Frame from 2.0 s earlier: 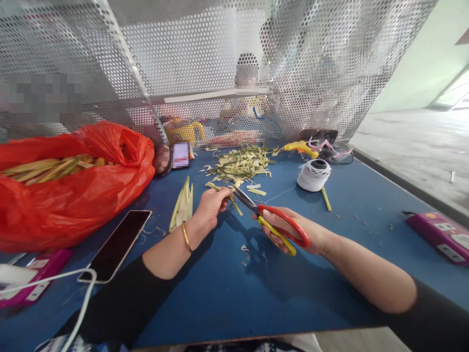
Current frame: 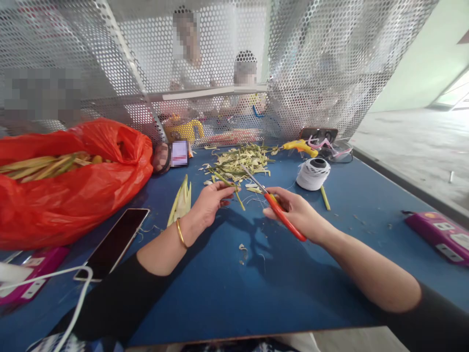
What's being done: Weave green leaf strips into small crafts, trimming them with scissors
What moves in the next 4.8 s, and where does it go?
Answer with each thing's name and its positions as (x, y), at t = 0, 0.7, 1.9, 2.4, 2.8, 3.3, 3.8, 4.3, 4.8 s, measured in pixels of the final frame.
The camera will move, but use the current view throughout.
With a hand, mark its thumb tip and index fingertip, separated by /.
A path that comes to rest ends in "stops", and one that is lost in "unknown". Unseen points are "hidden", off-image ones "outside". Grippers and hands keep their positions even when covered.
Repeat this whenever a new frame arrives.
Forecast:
small woven leaf craft: (234, 189) (229, 185) (232, 186) (232, 191) (236, 194) (235, 196) (231, 186) (223, 182) (226, 183)
left hand: (238, 189)/(233, 187) (234, 185)/(229, 183) (236, 189)/(231, 185) (234, 186)/(233, 187) (235, 189)/(236, 190) (237, 188)/(237, 189) (230, 183)/(227, 180) (226, 179)/(221, 173) (224, 177)/(221, 174)
right hand: (258, 211)/(260, 197) (262, 217)/(263, 206) (263, 210)/(265, 205) (260, 217)/(262, 213) (256, 219)/(265, 222) (258, 213)/(264, 215) (267, 211)/(262, 208) (260, 229)/(259, 217) (258, 220)/(261, 202)

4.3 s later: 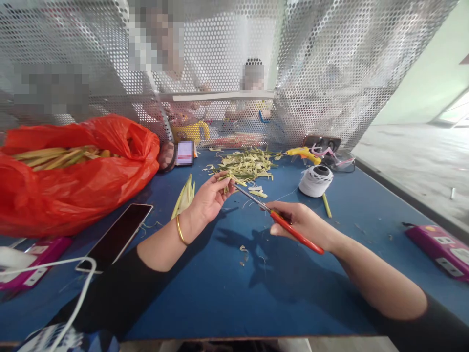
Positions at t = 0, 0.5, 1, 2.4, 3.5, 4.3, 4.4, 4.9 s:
red and yellow scissors: (277, 215) (276, 211) (275, 210) (267, 217) (304, 227) stops
small woven leaf craft: (227, 183) (230, 184) (233, 186) (242, 190) (246, 206) (251, 204) stops
left hand: (231, 180)/(226, 174) (229, 178)/(226, 174) (231, 180)/(231, 178) (244, 186)/(241, 182) (255, 197)/(247, 204) (262, 203)/(246, 210) stops
right hand: (263, 230)/(261, 219) (261, 222)/(264, 205) (265, 214)/(266, 204) (274, 223)/(269, 215) (251, 209)/(254, 219) stops

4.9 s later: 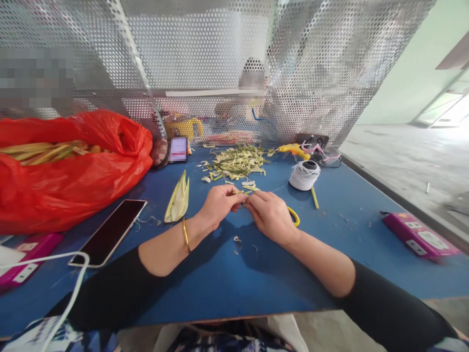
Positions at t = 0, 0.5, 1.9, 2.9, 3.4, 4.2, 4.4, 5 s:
left hand: (253, 195)/(241, 203) (255, 194)/(241, 201) (252, 189)/(247, 192) (251, 192)/(248, 197) stops
right hand: (245, 202)/(246, 209) (247, 200)/(248, 207) (248, 197)/(250, 203) (250, 194)/(249, 200) (258, 184)/(259, 198) (248, 202)/(249, 208) (250, 200)/(251, 207) (253, 201)/(253, 206)

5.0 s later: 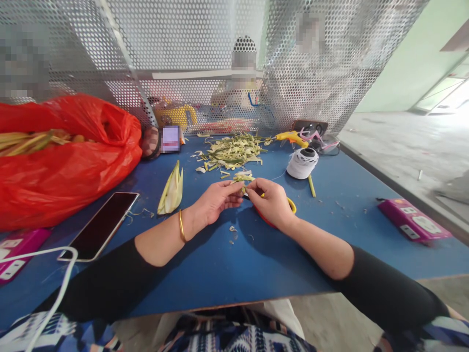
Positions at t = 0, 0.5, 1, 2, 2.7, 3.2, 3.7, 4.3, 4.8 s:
red and yellow scissors: (265, 215) (265, 215) (265, 215) (265, 215) (265, 215) (265, 215) (265, 215) (262, 202) (259, 185)
small woven leaf craft: (244, 191) (242, 189) (243, 192) (241, 193) (244, 193) (248, 196) (250, 221) hidden hidden
left hand: (249, 184)/(242, 189) (251, 192)/(238, 196) (248, 189)/(239, 193) (246, 189)/(240, 194) (251, 198)/(245, 201) (253, 191)/(249, 200) (242, 212)/(243, 208) (227, 180)/(226, 180) (212, 159)/(210, 161)
right hand: (249, 191)/(249, 196) (248, 191)/(247, 198) (234, 196)/(245, 200) (239, 195)/(246, 202) (244, 188)/(247, 186) (246, 186)/(248, 183) (246, 215)/(252, 214) (276, 211)/(273, 202) (269, 191)/(259, 173)

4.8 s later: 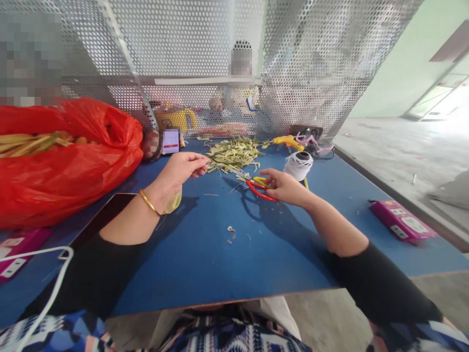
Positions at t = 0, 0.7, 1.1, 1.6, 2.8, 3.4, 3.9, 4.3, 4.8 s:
red and yellow scissors: (256, 186) (246, 188) (244, 191) (241, 202) stops
pale green husk bundle: (174, 200) (174, 200) (166, 194) (201, 185) (209, 182) (196, 178) (171, 186) stops
single pale green husk leaf: hidden hidden hidden (211, 187) (219, 182) (230, 170) (220, 176) (211, 182) (207, 187)
left hand: (212, 161)/(209, 163) (183, 162)/(176, 165) (184, 193)/(167, 188) (220, 182)/(213, 182) (220, 189)/(220, 186) (200, 179)/(201, 181) (214, 175)/(215, 178) (221, 180)/(217, 181) (194, 162)/(194, 168)
right hand: (266, 192)/(257, 175) (257, 194)/(252, 184) (252, 193)/(252, 191) (208, 192)/(218, 196) (231, 182)/(236, 182) (233, 180)/(241, 184) (226, 185)/(235, 188) (216, 204)/(226, 202) (221, 203)/(229, 203)

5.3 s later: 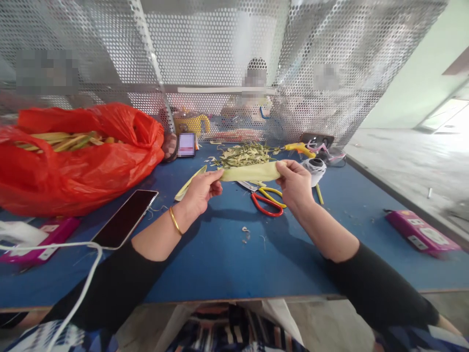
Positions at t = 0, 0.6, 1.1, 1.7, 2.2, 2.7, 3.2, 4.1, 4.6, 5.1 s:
red and yellow scissors: (261, 195) (261, 195) (261, 195) (261, 195) (261, 195) (259, 195) (261, 185) (258, 193) stops
single pale green husk leaf: (249, 173) (227, 207) (223, 212) (226, 213) (222, 212) (215, 203) (207, 192) (209, 195) (210, 198) (210, 199)
left hand: (224, 166)/(219, 177) (245, 197)/(237, 197) (246, 197)/(236, 195) (245, 199)/(243, 194) (236, 193)/(231, 189) (231, 184)/(226, 181) (222, 174)/(218, 171) (227, 176)/(220, 175) (225, 180)/(223, 178) (228, 182)/(223, 179)
right hand: (276, 161)/(280, 166) (247, 188)/(249, 189) (241, 192)/(248, 191) (246, 184)/(252, 189) (253, 186)/(253, 191) (263, 202)/(263, 192) (255, 194)/(254, 189) (247, 201)/(246, 196) (245, 199)/(245, 200) (246, 201)/(248, 205)

